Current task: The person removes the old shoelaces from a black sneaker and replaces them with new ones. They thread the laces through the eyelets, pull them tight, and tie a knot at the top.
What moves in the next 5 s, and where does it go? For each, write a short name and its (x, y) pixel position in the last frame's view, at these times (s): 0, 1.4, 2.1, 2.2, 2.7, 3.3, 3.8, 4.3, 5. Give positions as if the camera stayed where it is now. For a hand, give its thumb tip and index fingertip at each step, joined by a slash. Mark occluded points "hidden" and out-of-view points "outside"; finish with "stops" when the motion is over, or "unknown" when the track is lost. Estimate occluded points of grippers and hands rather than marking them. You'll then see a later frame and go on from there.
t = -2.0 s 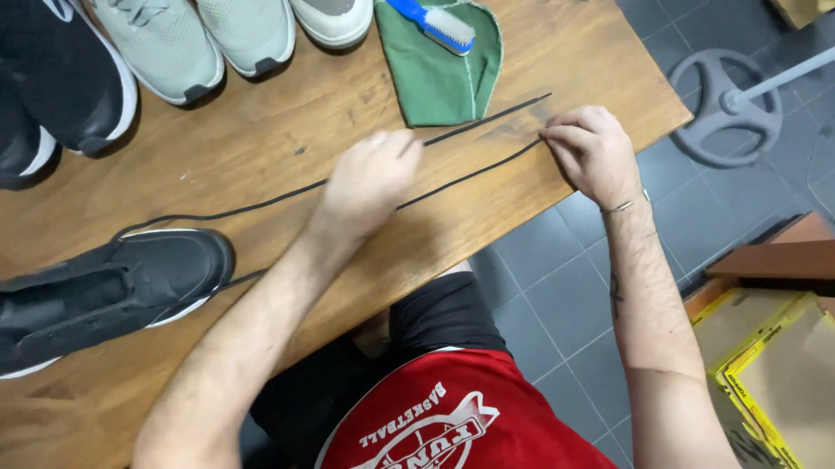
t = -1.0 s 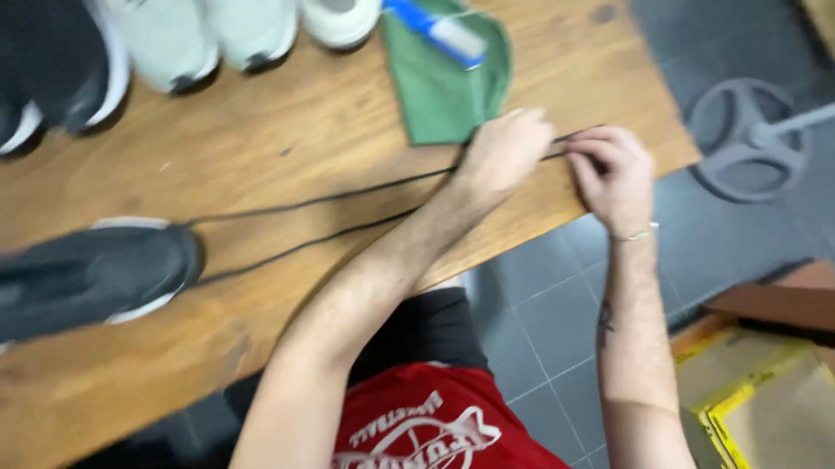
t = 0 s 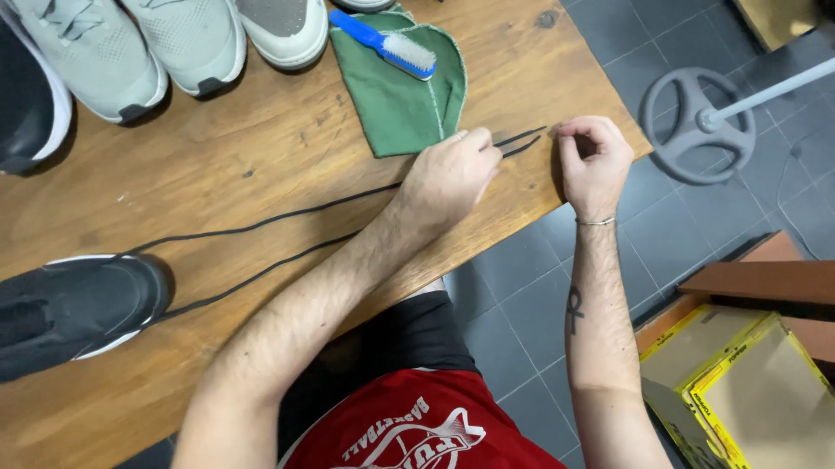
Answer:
black leather sneaker: (63, 313) (51, 281) (58, 281) (39, 297) (43, 312) stops
black shoelace: (339, 201) (232, 257) (250, 245) (285, 223) (318, 255) (316, 204) (326, 196) stops
left hand: (487, 169)/(479, 173) (55, 348)/(52, 333) (88, 339)/(76, 324) (89, 339)/(80, 338) (231, 296)/(220, 303) (458, 147)/(453, 156) (494, 131)/(492, 131) (499, 123)/(497, 128) (492, 140)/(481, 153)
right hand: (564, 132)/(559, 134) (82, 346)/(109, 342) (100, 383)/(96, 353) (178, 333)/(175, 316) (430, 210)/(425, 211) (532, 156)/(536, 148) (545, 122)/(545, 124) (543, 118)/(543, 119) (550, 113)/(548, 113)

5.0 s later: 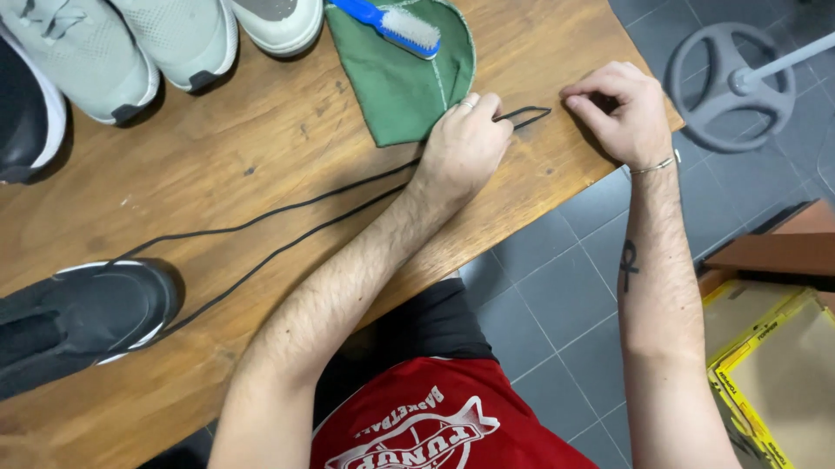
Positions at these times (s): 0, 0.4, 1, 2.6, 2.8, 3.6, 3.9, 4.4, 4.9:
black shoelace: (326, 194) (339, 186) (339, 190) hidden (369, 163) (298, 197) (300, 199) (294, 201) (287, 203)
left hand: (503, 128)/(491, 143) (510, 109)/(516, 123) (518, 108)/(524, 117) (78, 403)/(63, 405) (103, 393)/(97, 394) (516, 151)/(514, 136) (510, 156)/(508, 153) (504, 143)/(505, 139) (508, 143)/(513, 135)

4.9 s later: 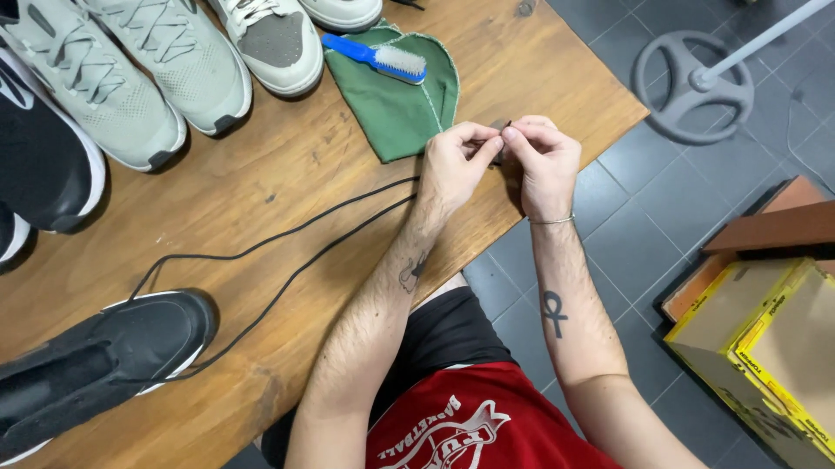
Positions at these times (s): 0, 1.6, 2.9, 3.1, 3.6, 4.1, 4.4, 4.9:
black leather sneaker: (89, 365) (90, 366) (58, 389) (68, 385) stops
black shoelace: (307, 221) (377, 189) (367, 227) (364, 231) stops
left hand: (497, 143)/(500, 136) (120, 414)/(50, 363) (213, 383)/(168, 326) (292, 385)/(277, 333) (336, 412)/(332, 382) (318, 399)/(322, 388) (235, 426)/(247, 423) (105, 437)/(33, 464)
right hand: (505, 130)/(508, 124) (542, 43)/(542, 50) (559, 125)/(560, 140) (553, 128)/(559, 140) (551, 125)/(564, 134) (596, 101)/(593, 135) (588, 106)/(589, 148) (118, 292)/(98, 280)

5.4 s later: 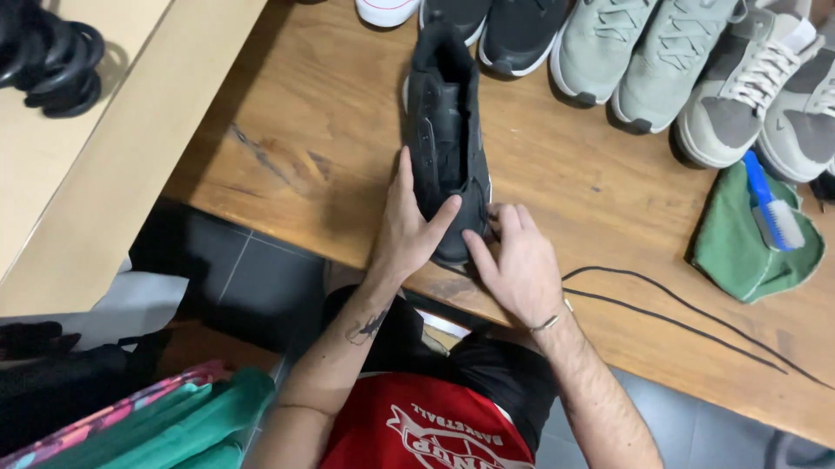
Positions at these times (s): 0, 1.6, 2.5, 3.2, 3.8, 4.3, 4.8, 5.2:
black leather sneaker: (445, 141) (478, 154) (478, 154) (478, 154) (478, 148) stops
black shoelace: (639, 276) (555, 278) (507, 218) (479, 198) (471, 170) (470, 177) (466, 173) (458, 173)
left hand: (460, 196)/(403, 145) (388, 267)/(392, 257) (438, 276)/(440, 278) (460, 221)/(474, 200) (457, 163)/(441, 146) (458, 168)/(443, 150) (455, 164)/(442, 151) (444, 163)/(445, 156)

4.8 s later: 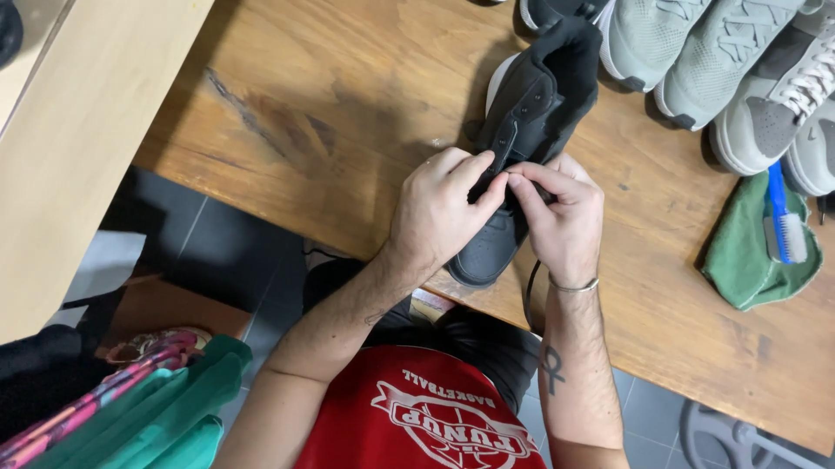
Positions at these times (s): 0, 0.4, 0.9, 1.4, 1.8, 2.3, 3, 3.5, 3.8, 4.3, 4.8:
black shoelace: (506, 176) (499, 177) (457, 156) (475, 169) (470, 148) (463, 180) (461, 193) (480, 199) (465, 189) (443, 207) (458, 209)
left hand: (504, 172)/(491, 155) (495, 172)/(497, 163) (230, 103)/(220, 90) (491, 180)/(486, 157) (315, 67)/(313, 95) (412, 147)/(427, 118) (468, 256)/(460, 222) (525, 446)/(555, 427) (544, 376)/(550, 350) (402, 238)/(400, 230) (547, 368)/(579, 339)
right hand: (512, 176)/(509, 169) (500, 177)/(504, 169) (540, 179)/(533, 170) (550, 182)/(538, 175) (575, 180)/(567, 178) (559, 186)/(549, 174) (554, 189)/(561, 154) (519, 317)/(501, 320) (586, 391)/(573, 389) (734, 432)/(726, 425) (532, 346)/(547, 335)

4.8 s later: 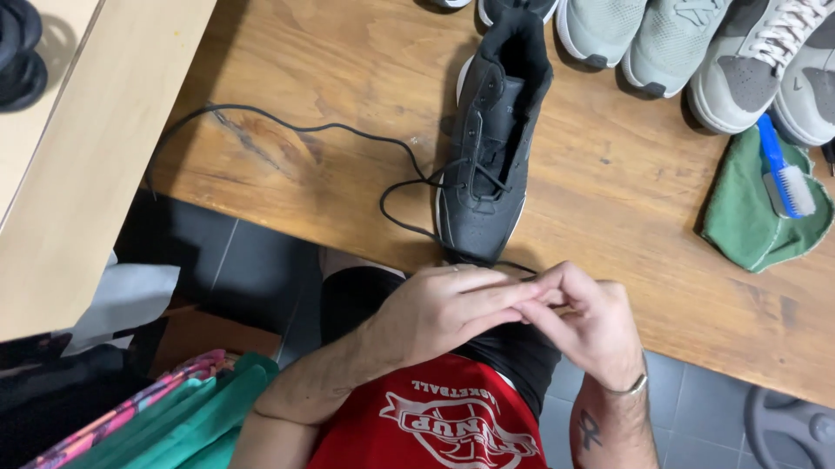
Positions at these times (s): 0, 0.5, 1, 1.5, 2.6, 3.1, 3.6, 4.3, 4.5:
black shoelace: (425, 180) (431, 163) (413, 128) (416, 130) (498, 168) stops
left hand: (521, 316)/(543, 281) (496, 222)/(498, 220) (512, 139)/(507, 153) (515, 154)/(515, 152) (488, 152)/(515, 132) (486, 157)/(514, 136) (495, 148)/(511, 128) (527, 93)/(519, 72) (527, 112)/(513, 74)
right hand: (518, 307)/(531, 295) (510, 226)/(508, 215) (531, 150)/(519, 137) (534, 154)/(530, 128) (831, 262)/(814, 269) unknown

